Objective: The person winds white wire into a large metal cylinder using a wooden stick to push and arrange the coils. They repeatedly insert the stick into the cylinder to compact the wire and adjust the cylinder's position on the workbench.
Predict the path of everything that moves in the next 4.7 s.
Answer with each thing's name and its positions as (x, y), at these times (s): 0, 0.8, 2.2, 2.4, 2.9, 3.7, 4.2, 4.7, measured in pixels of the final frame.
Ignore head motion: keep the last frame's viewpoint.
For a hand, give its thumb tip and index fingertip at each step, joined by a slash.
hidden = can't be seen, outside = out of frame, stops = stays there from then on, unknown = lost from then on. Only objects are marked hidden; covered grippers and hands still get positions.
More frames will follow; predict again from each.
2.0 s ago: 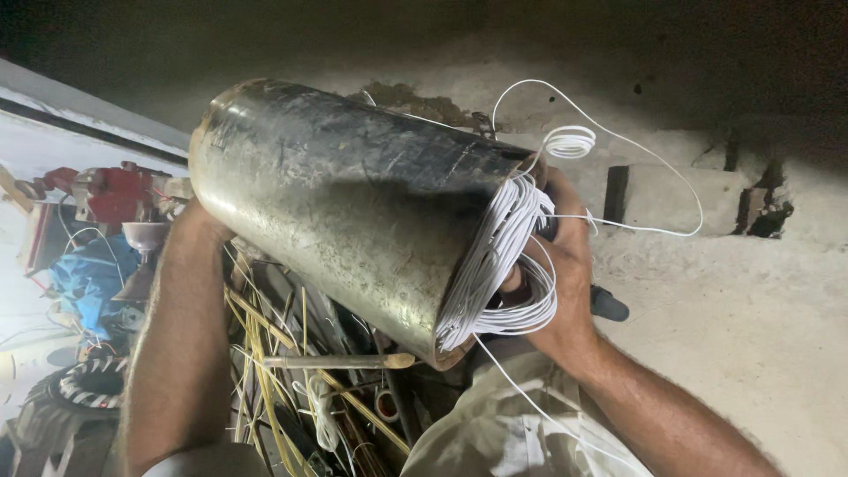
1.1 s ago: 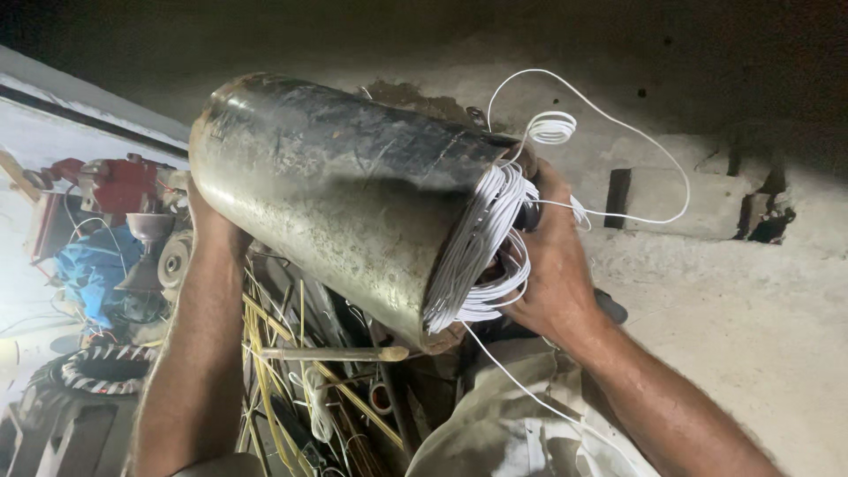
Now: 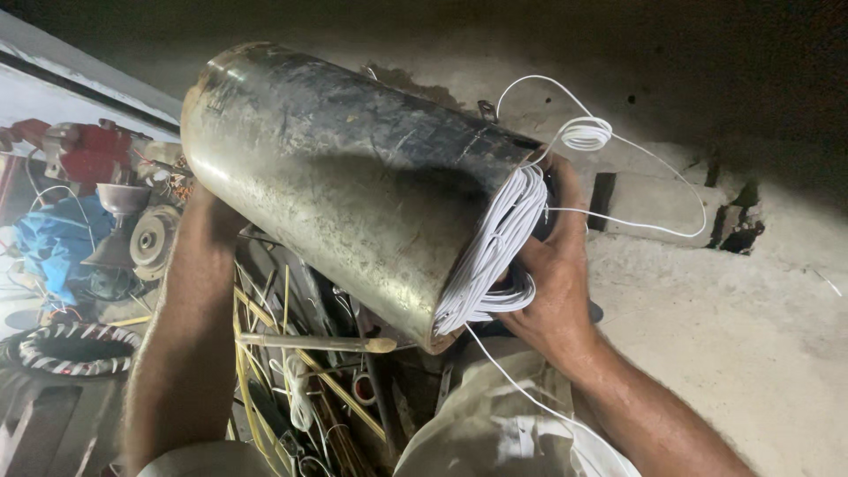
large metal cylinder: (351, 186) (355, 178) (340, 171) (336, 167) (341, 173) (343, 180) (354, 176) (357, 176)
coiled white wire: (493, 249) (483, 231) (467, 218) (474, 222) (475, 226) (478, 241) (488, 238) (502, 251)
left hand: (259, 132)/(269, 115) (231, 127)/(239, 105) (247, 115)/(252, 91) (248, 110)/(255, 88) (244, 106)/(251, 85) (249, 118)/(260, 101) (244, 129)/(252, 117) (269, 132)/(280, 115)
right hand: (464, 270)/(484, 222) (474, 258)/(492, 207) (504, 273)/(490, 229) (529, 253)/(539, 218) (539, 232)/(541, 207) (507, 298)/(489, 240) (491, 270)/(490, 231) (505, 255)/(542, 179)

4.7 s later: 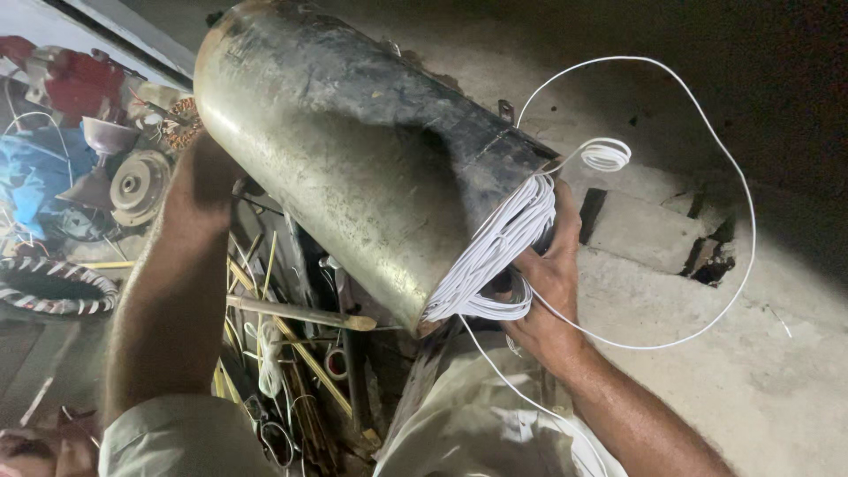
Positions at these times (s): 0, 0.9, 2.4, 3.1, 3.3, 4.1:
large metal cylinder: (360, 152) (364, 148) hidden (457, 117) stops
coiled white wire: (493, 249) (504, 242) hidden (515, 269) stops
short thin wooden stick: hidden hidden hidden hidden (336, 389) (267, 386)
left hand: (277, 93)/(290, 77) (267, 79)/(283, 61) (272, 343)/(267, 348) (336, 404)/(322, 402) (339, 398)/(330, 399) (268, 408)/(252, 406)
right hand: (498, 252)/(545, 184) (502, 253)/(552, 188) (540, 336)/(537, 327) (571, 352)/(567, 342) (589, 343)/(587, 335) (697, 376)/(696, 365)

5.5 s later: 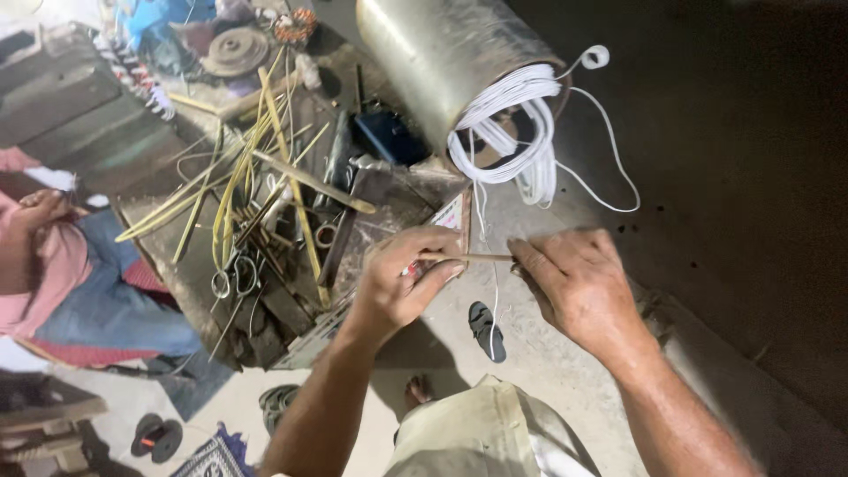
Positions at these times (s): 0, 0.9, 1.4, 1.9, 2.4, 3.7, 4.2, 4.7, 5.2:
large metal cylinder: (457, 64) (459, 45) (455, 58) stops
coiled white wire: (510, 119) (510, 119) (510, 119) (485, 110) (480, 110) (466, 112) (472, 111) stops
short thin wooden stick: (477, 257) (532, 148) (518, 153) (522, 151) (509, 158) (481, 149) (476, 173) (477, 178) (479, 169)
left hand: (455, 270)/(448, 242) (485, 139)/(451, 35) (455, 130)/(415, 39) (494, 182)/(484, 152) (461, 184)/(466, 154) (467, 188)/(461, 181) (450, 177)/(440, 164) (458, 203)/(459, 175) (461, 191)/(461, 179)
right hand: (527, 275)/(523, 243) (557, 181)/(554, 165) (542, 193)/(537, 174) (550, 186)/(541, 169) (534, 193)/(527, 174) (509, 166)/(499, 156) (488, 201)/(480, 182) (487, 209)/(481, 191) (488, 193)/(479, 174)

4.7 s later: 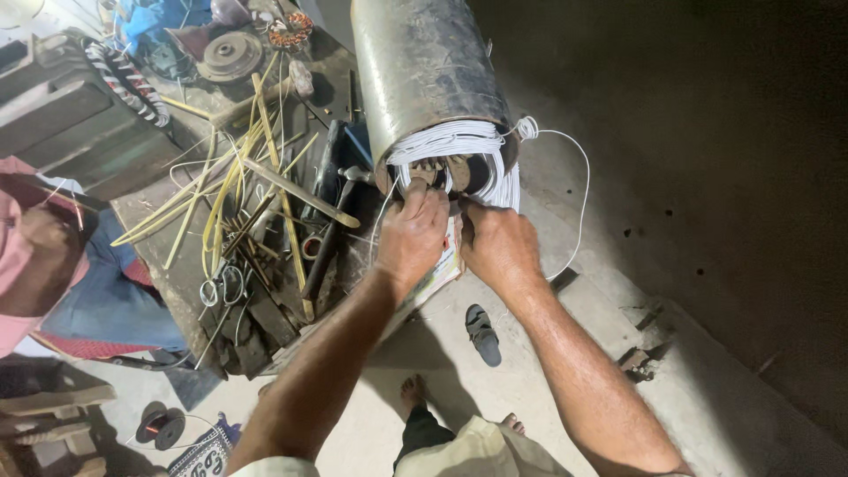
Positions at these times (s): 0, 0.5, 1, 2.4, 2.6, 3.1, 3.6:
large metal cylinder: (427, 82) (427, 82) (427, 82) (427, 82) (429, 74) (432, 83) (400, 75)
coiled white wire: (450, 143) (451, 139) (451, 136) (461, 138) (461, 138) (463, 143) (429, 147)
short thin wooden stick: (458, 197) (461, 189) (461, 180) hidden hidden hidden hidden
left hand: (439, 222)/(440, 193) (442, 211)/(442, 199) (446, 207)/(443, 198) (442, 184)/(372, 116) (443, 160)/(372, 80) (427, 175)/(376, 96) (354, 130)/(355, 113)
right hand: (467, 229)/(463, 210) (470, 213)/(461, 193) (469, 198)/(465, 183) (459, 210)/(464, 195) (455, 203)/(460, 197) (438, 209)/(441, 198) (416, 198)/(450, 154)

